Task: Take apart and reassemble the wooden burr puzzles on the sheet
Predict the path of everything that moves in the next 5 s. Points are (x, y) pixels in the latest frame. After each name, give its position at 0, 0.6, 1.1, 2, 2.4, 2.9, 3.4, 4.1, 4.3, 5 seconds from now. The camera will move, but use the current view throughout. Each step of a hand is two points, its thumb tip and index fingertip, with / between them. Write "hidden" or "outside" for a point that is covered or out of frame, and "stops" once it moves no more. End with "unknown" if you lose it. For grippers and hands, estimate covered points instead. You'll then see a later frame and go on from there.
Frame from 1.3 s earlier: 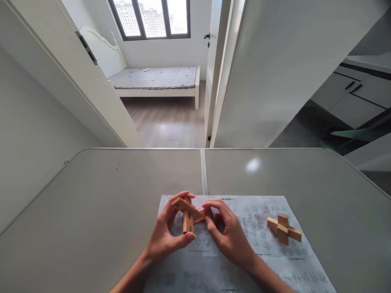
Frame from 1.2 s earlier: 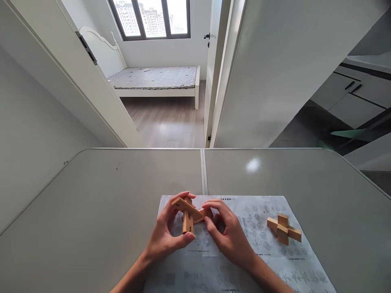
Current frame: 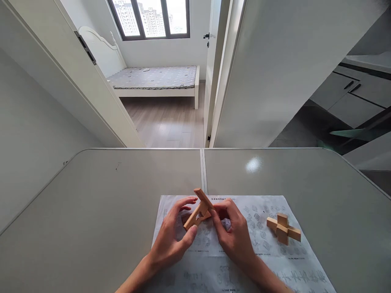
reddish wooden slat with side notch: (194, 216) (201, 227) (185, 196) (193, 202) (198, 199) (197, 204) hidden hidden hidden (166, 211)
reddish wooden slat with cross notch: (204, 199) (209, 196) (204, 210) (200, 217) (202, 216) (199, 217) (186, 208) hidden hidden (175, 229)
reddish wooden slat with oval slot: (203, 216) (203, 216) (203, 216) (202, 235) (204, 230) (201, 228) (192, 216) hidden hidden hidden
left hand: (194, 226)/(196, 203) (200, 235)/(197, 249) (177, 202)/(182, 211) (185, 209)/(186, 205) (202, 233)/(202, 206) (198, 228)/(200, 201) (190, 217)/(189, 195) (190, 214)/(199, 207) (188, 214)/(196, 206) (192, 222)/(204, 222)
right hand: (214, 212)/(210, 213) (218, 207)/(215, 208) (220, 204)/(213, 206) (211, 212)/(208, 215) (213, 210)/(209, 213) (216, 208)/(211, 210) (215, 211)/(211, 209) (215, 212)/(211, 210) (215, 212)/(211, 211) (269, 235)/(266, 231)

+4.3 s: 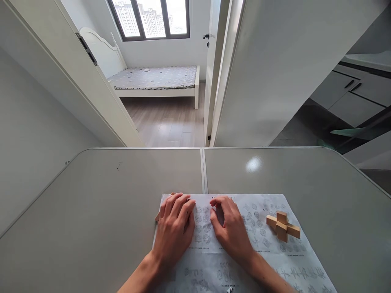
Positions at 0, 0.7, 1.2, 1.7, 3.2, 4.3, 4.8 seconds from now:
pale notched wooden bar marked G: (283, 227) (278, 226) (275, 225) (226, 262) (218, 253) stops
pale wooden bar with wide notch: hidden hidden hidden (238, 290) (224, 278) (220, 282) (222, 279)
pale notched wooden bar: hidden hidden hidden (220, 272) (229, 261) (228, 267) (230, 264)
left hand: (188, 212)/(197, 204) (192, 220)/(204, 219) (194, 222)/(204, 228) outside/(232, 242) outside/(225, 240) outside/(229, 248) outside/(228, 237)
right hand: (215, 210)/(211, 209) (268, 232)/(265, 228) (289, 230)/(285, 228) (249, 273)/(234, 265) (224, 262)/(214, 249) (240, 264)/(209, 241) (238, 261)/(219, 241)

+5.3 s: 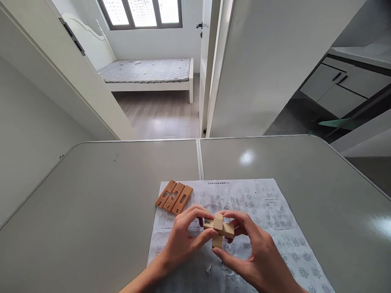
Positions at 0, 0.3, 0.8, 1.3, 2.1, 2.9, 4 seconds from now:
pale notched wooden bar marked G: (211, 225) (212, 226) (214, 219) (216, 219) (218, 221) (220, 229) (179, 228)
pale wooden bar with wide notch: (218, 233) (219, 233) (235, 223) (226, 232) hidden (227, 219) (227, 219)
pale notched wooden bar: (227, 230) (227, 231) (215, 228) (216, 229) (221, 231) (226, 235) (187, 243)
left hand: (216, 229)/(214, 223) (215, 227)/(213, 224) (207, 217)/(208, 216) (209, 215)/(211, 210) (211, 224)/(214, 229) (219, 239)/(216, 232) (226, 244)/(222, 210)
right hand: (216, 248)/(222, 219) (217, 248)/(221, 222) (235, 234)/(238, 212) (231, 236)/(225, 217) (221, 243)/(222, 252) (226, 242)/(238, 264) (243, 250)/(254, 265)

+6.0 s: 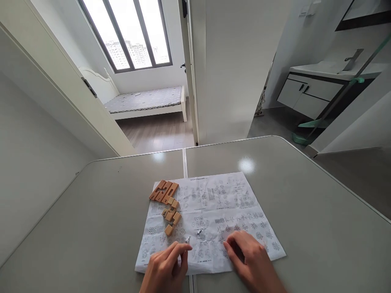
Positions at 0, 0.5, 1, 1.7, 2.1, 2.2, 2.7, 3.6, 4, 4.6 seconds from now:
left hand: (183, 252)/(190, 253) (176, 262)/(181, 260) (178, 261)/(183, 260) (179, 264)/(184, 262) (178, 265)/(185, 265) stops
right hand: (227, 242)/(231, 253) (231, 264)/(228, 263) (230, 260)/(227, 236) (230, 262)/(225, 242) (229, 263)/(225, 242) (229, 262)/(225, 242) (230, 262)/(225, 242) (227, 260)/(222, 241) (225, 257)/(219, 240) (224, 257)/(218, 240)

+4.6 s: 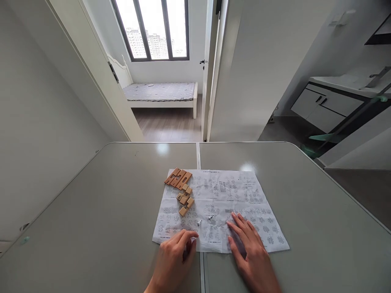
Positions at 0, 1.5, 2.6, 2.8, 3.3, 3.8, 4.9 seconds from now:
reddish wooden slat with side notch: (172, 177) (172, 177) (172, 177) (172, 177) (172, 177) (172, 177) (176, 170)
left hand: (192, 240)/(197, 241) (191, 240)/(197, 241) (191, 239)/(197, 240) (191, 240)/(197, 241) (190, 236)/(195, 236) (179, 181)/(176, 174) (183, 179)/(175, 169)

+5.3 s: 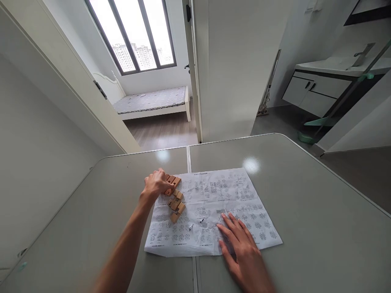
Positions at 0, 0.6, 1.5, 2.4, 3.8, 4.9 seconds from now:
reddish wooden slat with side notch: (167, 178) (169, 175) hidden (217, 213) (202, 214) (212, 227)
reddish wooden slat with cross notch: (171, 181) (173, 178) hidden (218, 218) (207, 211) (216, 205)
reddish wooden slat with oval slot: (174, 185) (177, 182) (188, 173) (219, 214) (208, 209) (219, 203)
left hand: (173, 187)/(165, 179) (175, 187)/(167, 179) (187, 180)/(185, 174) (222, 211)/(219, 203) (211, 221)/(206, 204) (212, 228)/(208, 217)
right hand: (223, 241)/(216, 226) (223, 241)/(216, 226) (223, 240)/(216, 226) (230, 235)/(229, 219) (210, 220)/(207, 213) (219, 209)/(215, 204)

